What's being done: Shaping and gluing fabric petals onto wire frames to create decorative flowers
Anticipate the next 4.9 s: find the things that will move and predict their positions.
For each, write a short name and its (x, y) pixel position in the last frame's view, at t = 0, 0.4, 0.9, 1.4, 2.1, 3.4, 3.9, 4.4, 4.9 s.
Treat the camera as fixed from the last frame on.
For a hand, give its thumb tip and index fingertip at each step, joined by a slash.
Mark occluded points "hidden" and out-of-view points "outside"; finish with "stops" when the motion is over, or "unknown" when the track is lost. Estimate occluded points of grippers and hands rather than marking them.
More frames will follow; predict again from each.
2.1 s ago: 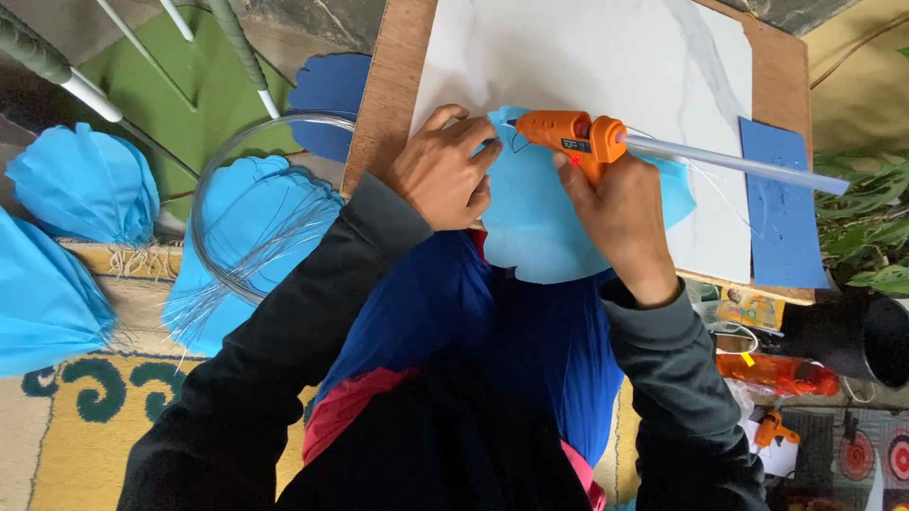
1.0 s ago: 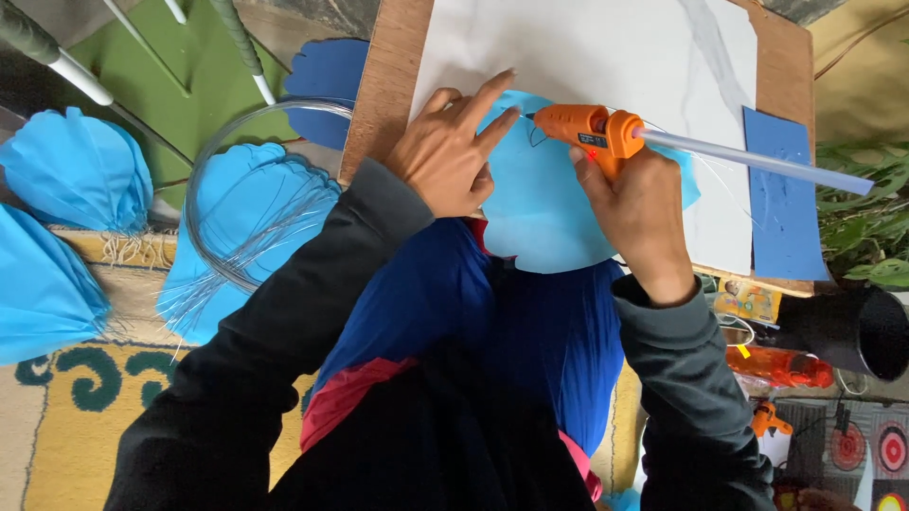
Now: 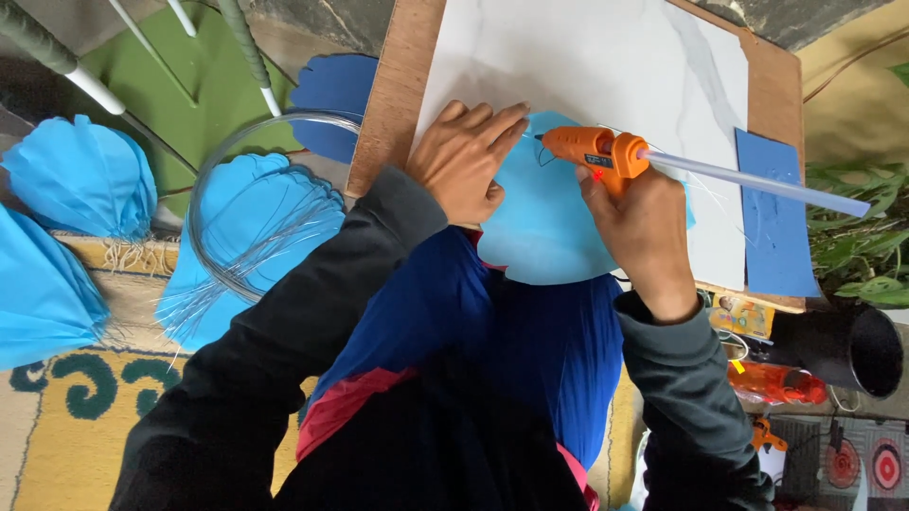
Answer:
orange hot glue gun: (602, 152) (606, 152) (609, 157) (610, 156) (617, 157) (630, 162) (648, 178) (694, 165) (896, 199)
left hand: (494, 174)/(524, 121) (491, 171)/(524, 119) (488, 172)/(521, 120) (490, 175)/(509, 119) (488, 174)/(506, 116) (485, 172)/(505, 114) (488, 174)/(507, 114) (486, 171)/(523, 123) (477, 180)/(519, 133)
right hand: (586, 172)/(609, 169) (587, 172)/(612, 177) (594, 178)/(619, 175) (597, 183)/(617, 175) (605, 180)/(629, 191) (621, 187)/(643, 189) (632, 198)/(657, 188) (689, 172)/(653, 175) (868, 206)/(872, 209)

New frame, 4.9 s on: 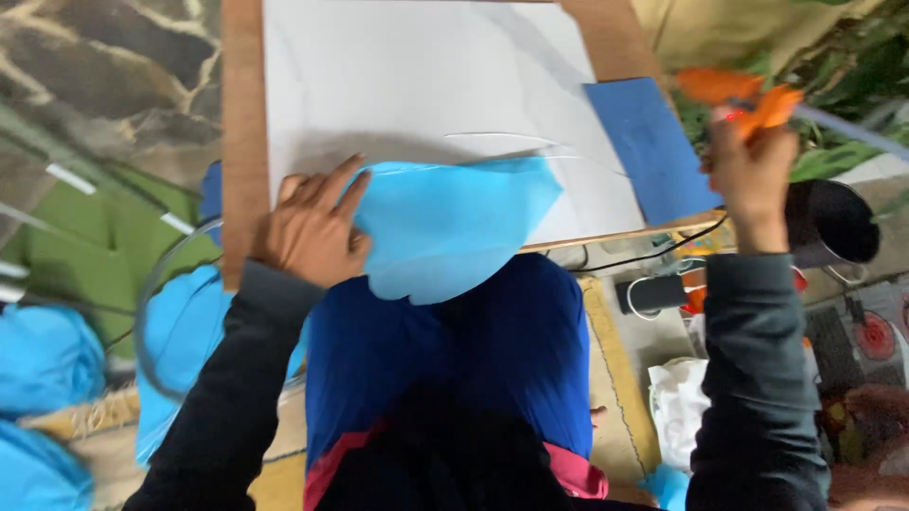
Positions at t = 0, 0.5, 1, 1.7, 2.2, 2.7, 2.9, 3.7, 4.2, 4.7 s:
orange hot glue gun: (739, 102) (706, 128) (704, 119) stops
light blue wired fabric petal: (447, 223) (454, 214) (455, 215) (445, 214) (463, 208) (465, 207) (465, 205) (451, 210) (442, 211) (438, 212)
left hand: (352, 228)/(367, 175) (354, 212)/(372, 176) (352, 219)/(368, 175) (412, 213)/(428, 160) (428, 207)/(423, 159) (422, 209)/(423, 159) (423, 205)/(412, 157) (423, 209)/(400, 153) (427, 212)/(399, 157) (427, 207)/(390, 156)
right hand: (725, 116)/(731, 116) (680, 149)/(699, 169) (686, 198)/(706, 180) (461, 186)/(443, 165) (553, 148)/(540, 133) (582, 171)/(580, 166) (578, 177)/(580, 175) (445, 157)/(441, 150) (428, 172)/(423, 168) (430, 176)/(425, 163)

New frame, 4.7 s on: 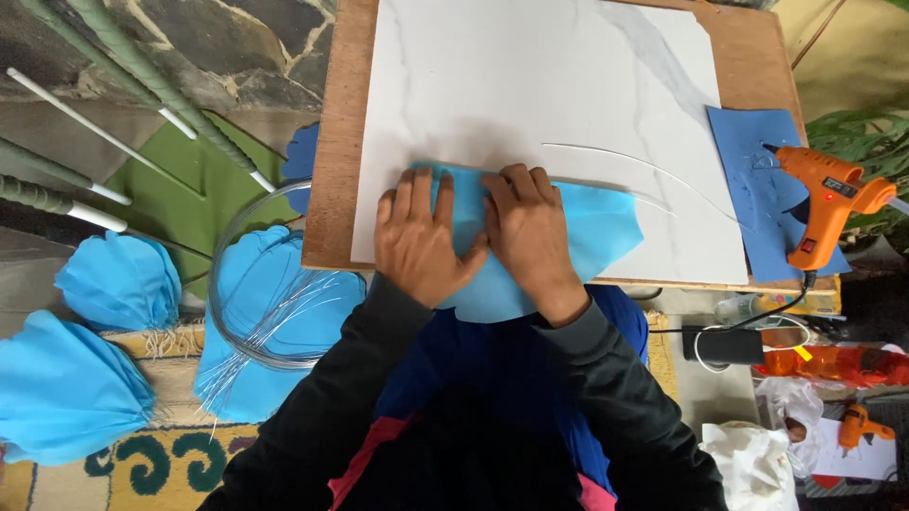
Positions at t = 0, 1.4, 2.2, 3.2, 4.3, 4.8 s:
light blue wired fabric petal: (490, 238) (477, 245) (476, 245) (481, 242) (484, 239) (508, 239)
left hand: (480, 232)/(449, 176) (464, 234)/(436, 180) (455, 211)/(449, 181) (450, 215)/(446, 177) (446, 213)/(438, 173) (453, 216)/(440, 156)
right hand: (487, 199)/(484, 185) (485, 205)/(482, 184) (489, 214)/(471, 186) (490, 211)/(498, 188) (493, 211)/(512, 188) (567, 215)/(568, 189)

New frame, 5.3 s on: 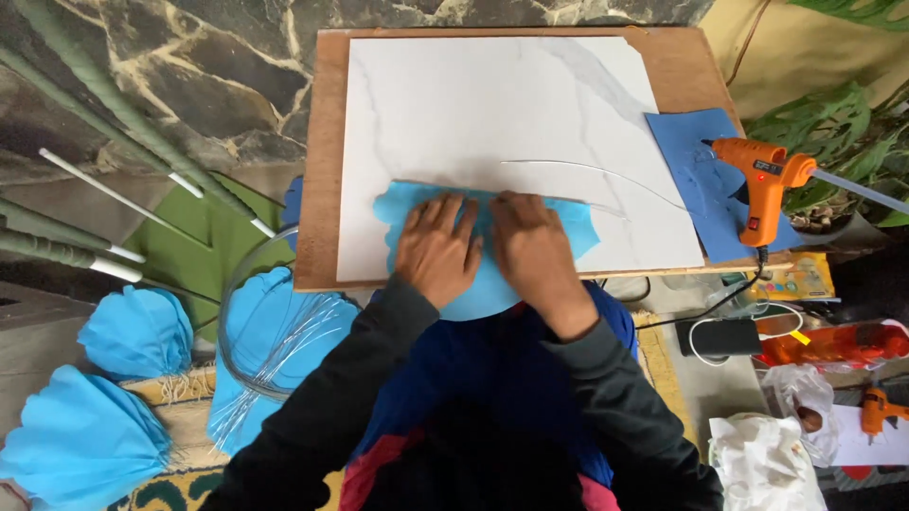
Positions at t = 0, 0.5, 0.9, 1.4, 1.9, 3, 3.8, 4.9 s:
light blue wired fabric petal: (486, 244) (483, 229) (489, 232) (500, 231) (472, 225) (442, 144) (497, 172) (505, 168)
thin silver wire: (601, 170) (601, 170) (601, 170) (601, 170) (593, 166) hidden (596, 238) (444, 280)
left hand: (479, 238)/(475, 201) (475, 234)/(476, 196) (469, 233)/(483, 189) (469, 228)/(485, 189) (447, 220)/(475, 187) (399, 204)/(420, 173) (527, 251)/(538, 218) (439, 241)/(451, 232)
right hand: (494, 226)/(491, 205) (499, 227)/(484, 195) (497, 226)/(514, 200) (517, 227)/(536, 198) (613, 203)/(612, 181) (676, 186)/(677, 191) (620, 255)/(605, 252) (500, 347)/(491, 312)

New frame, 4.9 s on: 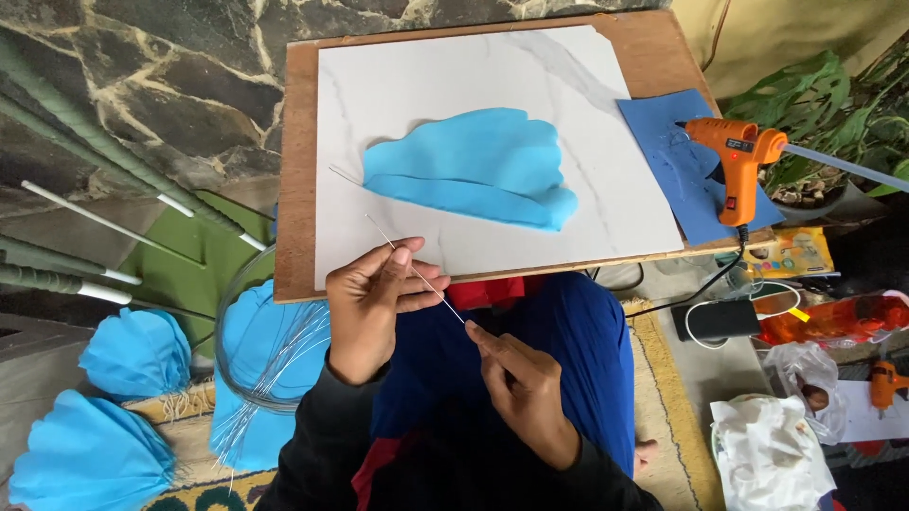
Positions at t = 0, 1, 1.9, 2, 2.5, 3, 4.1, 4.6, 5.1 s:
thin silver wire: (430, 287) (437, 262) (430, 273) (430, 274) (440, 242) (435, 233) (398, 218) (391, 219) (357, 229)
left hand: (405, 253)/(421, 241) (444, 262)/(440, 246) (394, 225)/(395, 214) (393, 226)/(393, 214) (456, 267)/(459, 254) (455, 257)/(461, 253) (411, 230)/(416, 226) (401, 231)/(409, 226) (346, 232)/(355, 225)
right hand: (482, 355)/(468, 322) (481, 343)/(471, 315) (476, 354)/(469, 326) (477, 353)/(469, 327) (490, 338)/(484, 313) (491, 322)/(478, 309) (498, 314)/(486, 304) (497, 321)/(482, 322) (474, 345)/(469, 335)

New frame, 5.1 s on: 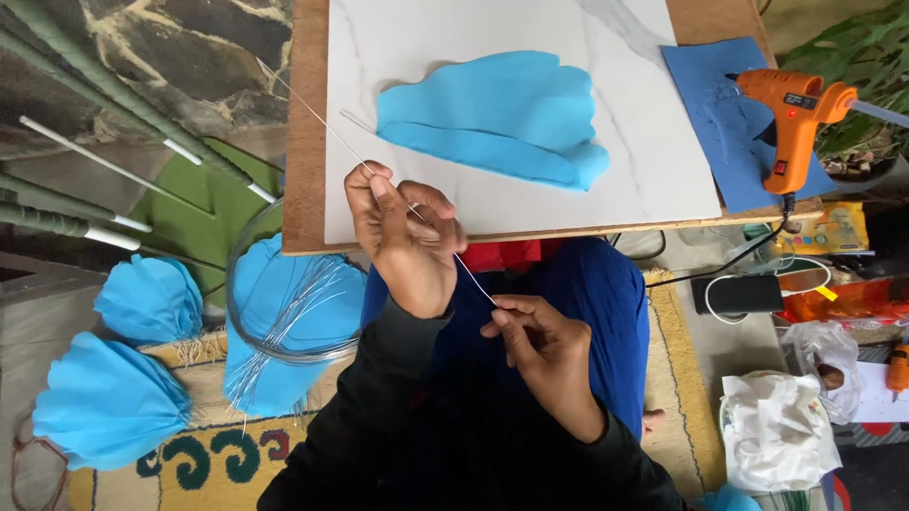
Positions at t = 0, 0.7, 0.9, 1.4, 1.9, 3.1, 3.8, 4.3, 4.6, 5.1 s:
thin silver wire: (381, 182) (406, 185) (405, 180) (407, 164) (411, 164) (409, 212) (414, 206) (423, 197) (423, 199) (562, 224)
left hand: (371, 183)/(380, 176) (385, 165)/(396, 155) (389, 165)/(401, 154) (400, 171)/(413, 159) (406, 175)/(421, 162) (349, 138)/(338, 100) (337, 105)/(341, 92) (349, 108)/(350, 97) (326, 97)/(328, 94) (424, 223)/(427, 221)
right hand: (498, 312)/(493, 301) (500, 321)/(484, 315) (501, 324)/(485, 315) (481, 310)/(471, 278) (495, 312)/(471, 291) (511, 345)/(484, 341) (512, 341)/(484, 327) (511, 328)/(486, 311) (535, 315)/(516, 304) (702, 232)/(689, 182)

